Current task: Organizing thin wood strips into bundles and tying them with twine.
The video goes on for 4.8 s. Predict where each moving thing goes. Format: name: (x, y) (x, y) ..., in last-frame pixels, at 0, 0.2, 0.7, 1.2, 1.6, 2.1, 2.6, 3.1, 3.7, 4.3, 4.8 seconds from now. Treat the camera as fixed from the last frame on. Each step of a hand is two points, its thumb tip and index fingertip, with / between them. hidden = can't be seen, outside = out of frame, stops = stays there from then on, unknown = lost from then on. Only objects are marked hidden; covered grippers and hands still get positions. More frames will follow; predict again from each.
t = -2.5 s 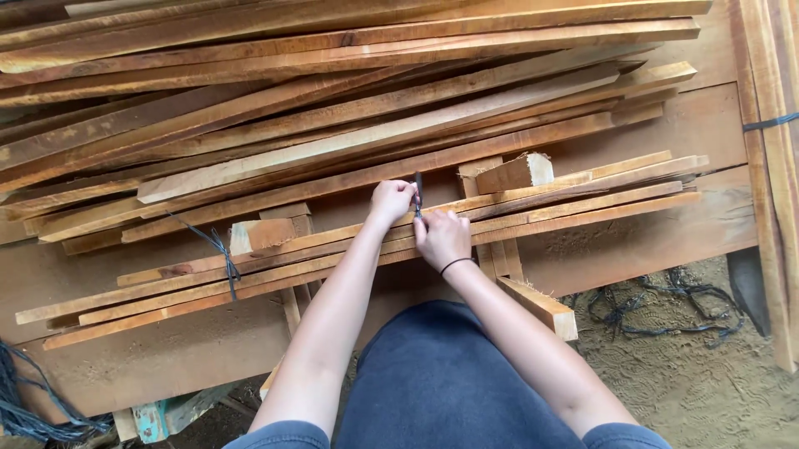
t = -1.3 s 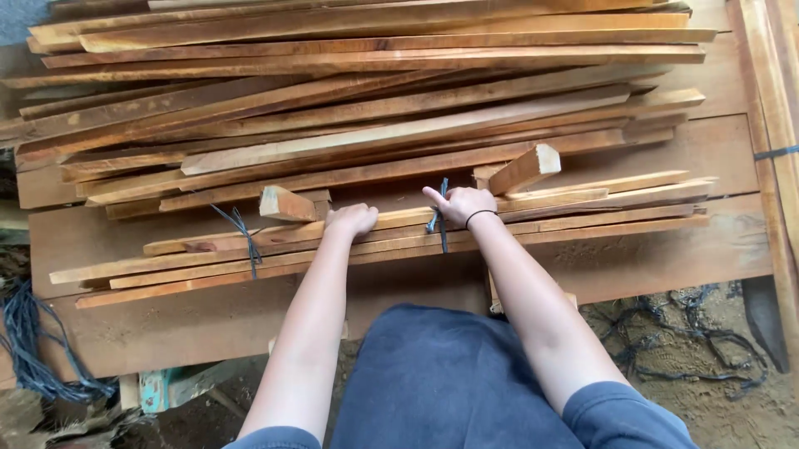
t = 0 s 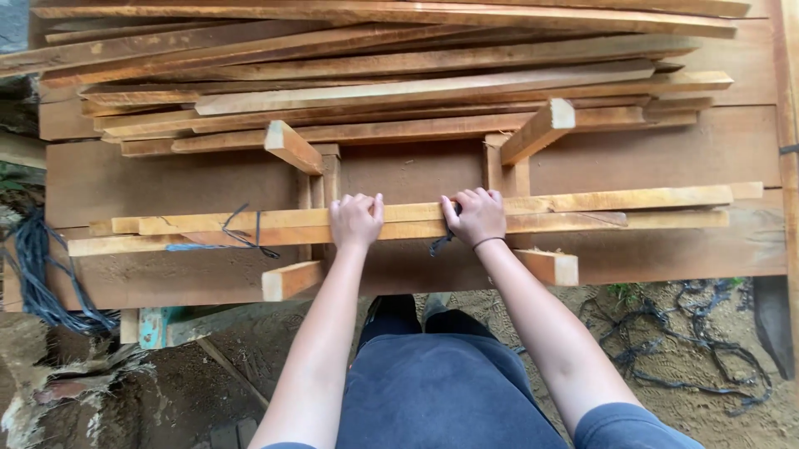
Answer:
twine-tied bundle of wood strips: (412, 221) (411, 219) (412, 224) (406, 218) (392, 190) (408, 199) (407, 196) (405, 197) (406, 197) (407, 226) (400, 230)
left hand: (378, 199)/(375, 209) (380, 197)/(378, 206) (355, 244)/(370, 257) (337, 219)/(360, 221) (337, 179)/(357, 189) (346, 181)/(362, 202) (303, 217)/(343, 212) (308, 217)/(341, 215) (307, 217)/(339, 226) (336, 216)/(353, 248) (336, 205)/(359, 236)
right hand: (445, 200)/(453, 204) (445, 197)/(454, 201) (388, 230)/(406, 215) (392, 241)/(398, 194) (400, 219)/(398, 162) (396, 227)/(393, 176) (417, 159)/(432, 165) (417, 156)/(452, 181) (420, 162)/(453, 184) (452, 251)/(462, 205) (408, 198)/(441, 212)

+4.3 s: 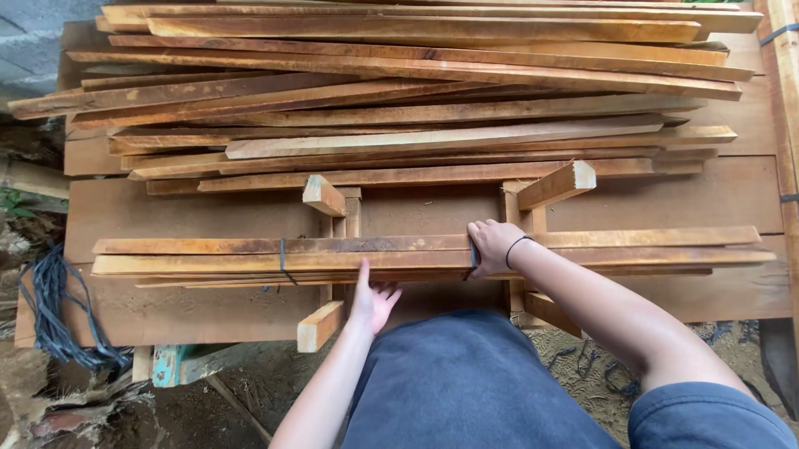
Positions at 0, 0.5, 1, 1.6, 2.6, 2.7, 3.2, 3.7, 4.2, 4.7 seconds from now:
twine-tied bundle of wood strips: (427, 258) (420, 262) (416, 259) (415, 236) (412, 229) (410, 233) (413, 239) (396, 232) (451, 241) (670, 281)
left hand: (362, 251)/(373, 278) (363, 240)/(380, 267) (350, 250)/(376, 263) (350, 236)/(369, 237) (333, 244)/(368, 249) (324, 250)/(363, 246) (330, 238)/(360, 223) (320, 235)/(351, 216) (358, 246)/(388, 226) (577, 282)/(596, 264)
right hand: (471, 282)/(479, 236) (429, 232)/(459, 243) (424, 234)/(455, 245) (464, 267)/(464, 209) (447, 217)/(459, 199) (449, 195)/(461, 198) (435, 187)/(457, 224) (436, 202)/(465, 214) (555, 211)/(573, 230) outside/(780, 307)

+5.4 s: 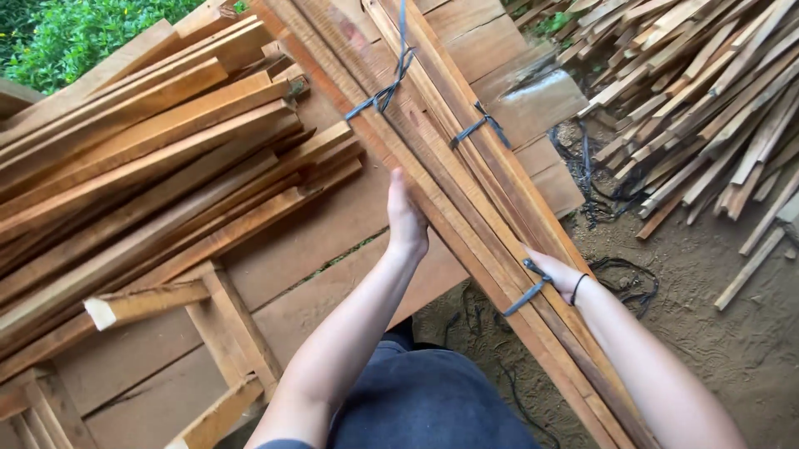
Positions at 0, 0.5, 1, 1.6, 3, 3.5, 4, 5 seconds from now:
twine-tied bundle of wood strips: (456, 206) (415, 136) (416, 115) (415, 106) outside stops
left hand: (390, 171)/(412, 164) (372, 94)/(377, 114) (398, 82)/(369, 68) (397, 101)/(367, 94) (80, 197)/(53, 180) outside outside outside
right hand: (529, 242)/(523, 256) (457, 169)/(456, 199) (456, 152)/(453, 157) (441, 226)/(459, 188) (252, 270)/(242, 222) (93, 233)/(127, 223) (77, 241)/(108, 238) (86, 199)/(55, 159)

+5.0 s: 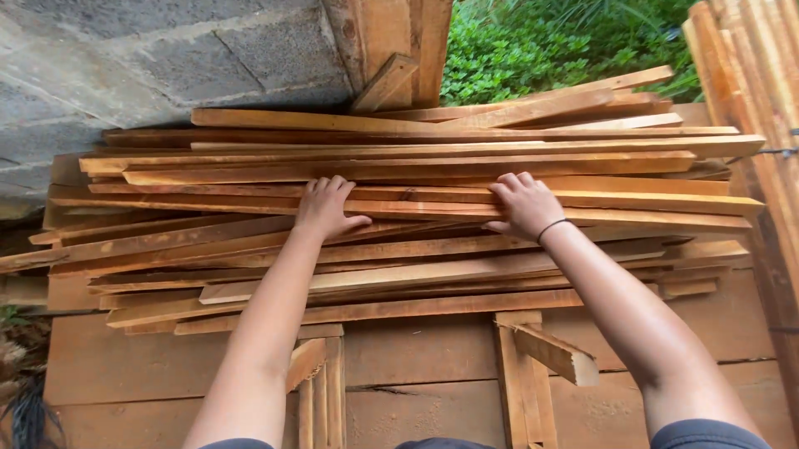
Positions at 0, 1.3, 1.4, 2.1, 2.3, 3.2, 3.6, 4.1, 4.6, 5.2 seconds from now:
short pale wood strip: (368, 146) (368, 146) (368, 146) (376, 147) (374, 153) (376, 248) (413, 318) (413, 363) (405, 348) (409, 357)
long thin brown wood strip: (422, 152) (422, 152) (422, 152) (421, 154) (424, 163) (423, 235) stops
pair of orange wood strips with a dark knot: (409, 202) (407, 261) (405, 266) (408, 259) stops
broad golden wood strip with tapered end: (409, 168) (409, 168) (409, 168) (415, 173) (416, 183) (413, 249) stops
left hand: (368, 219)/(351, 185) (341, 286)/(342, 263) (343, 286)/(344, 262) (374, 193)/(359, 143) (362, 196)/(358, 151) (354, 263)/(349, 241) (384, 336)/(378, 306) (383, 372)/(383, 355) (385, 349)/(388, 341) (403, 360)/(395, 338)
right hand: (493, 226)/(493, 185) (492, 273)/(491, 250) (488, 275)/(486, 249) (474, 193)/(484, 144) (485, 199)/(490, 147) (490, 256)/(490, 231) (483, 335)/(490, 297) (453, 372)/(458, 350) (448, 351)/(452, 339) (440, 366)/(458, 346)

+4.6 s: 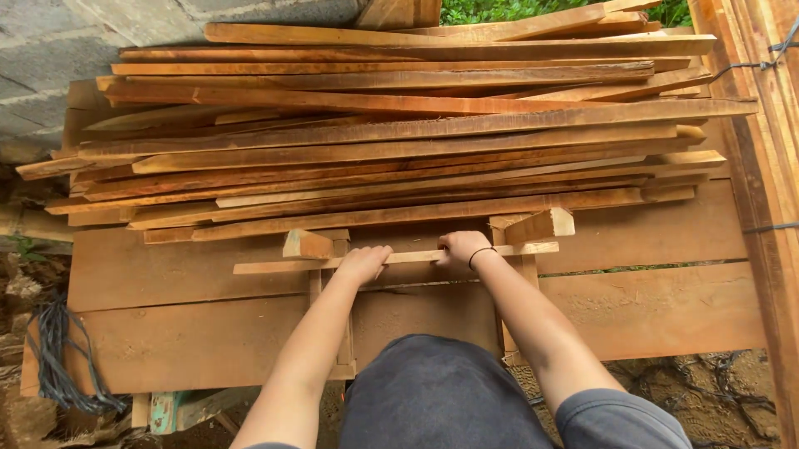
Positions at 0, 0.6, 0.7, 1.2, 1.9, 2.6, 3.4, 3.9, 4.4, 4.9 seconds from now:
short pale wood strip: (399, 258) (403, 264) (403, 266) (404, 279) (402, 292) (401, 311) (398, 332) (402, 332) (407, 316) (407, 316)
left hand: (381, 265)/(384, 258) (399, 271)/(390, 255) (399, 275)/(389, 255) (392, 289)/(386, 277) (402, 295)/(388, 278) (402, 308)/(390, 290) (404, 325)/(391, 315) (408, 320)/(394, 319) (400, 152)/(396, 138) (358, 142)/(351, 122)
right hand: (440, 259)/(444, 251) (433, 270)/(450, 257) (435, 265)/(447, 256) (449, 282)/(454, 259) (438, 294)/(451, 273) (438, 307)/(450, 286) (431, 325)/(445, 311) (429, 319)/(443, 308) (443, 147)/(464, 124) (461, 140)/(472, 109)

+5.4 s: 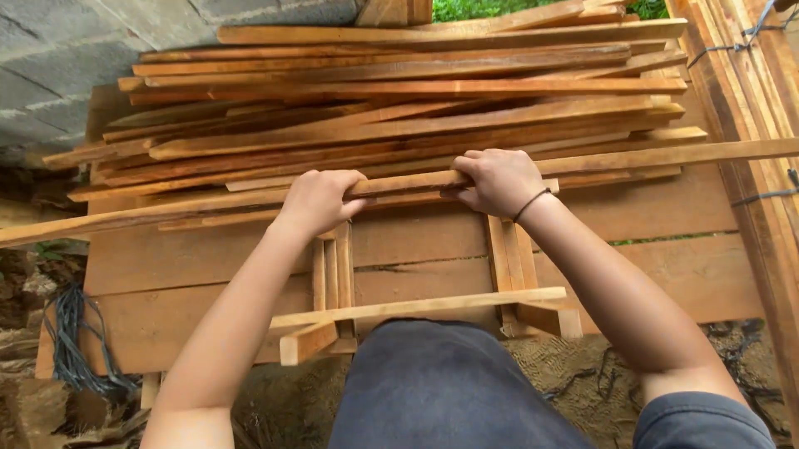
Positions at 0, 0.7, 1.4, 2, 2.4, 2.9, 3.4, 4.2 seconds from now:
long thin brown wood strip: (409, 182) (413, 224) (409, 232) (410, 245) (407, 250) (407, 252) (407, 268) (408, 281)
left hand: (360, 207)/(359, 186) (373, 240)/(373, 230) (393, 232)/(380, 236) (387, 260)/(377, 246) (394, 247)/(381, 247) (393, 261)/(383, 249) (393, 267)/(378, 271) (392, 289)/(382, 279)
right hand: (458, 195)/(465, 175) (439, 234)/(442, 219) (438, 240)/(452, 230) (439, 254)/(451, 238) (433, 245)/(447, 241) (432, 258)/(445, 244) (432, 268)/(448, 263) (440, 284)/(448, 272)

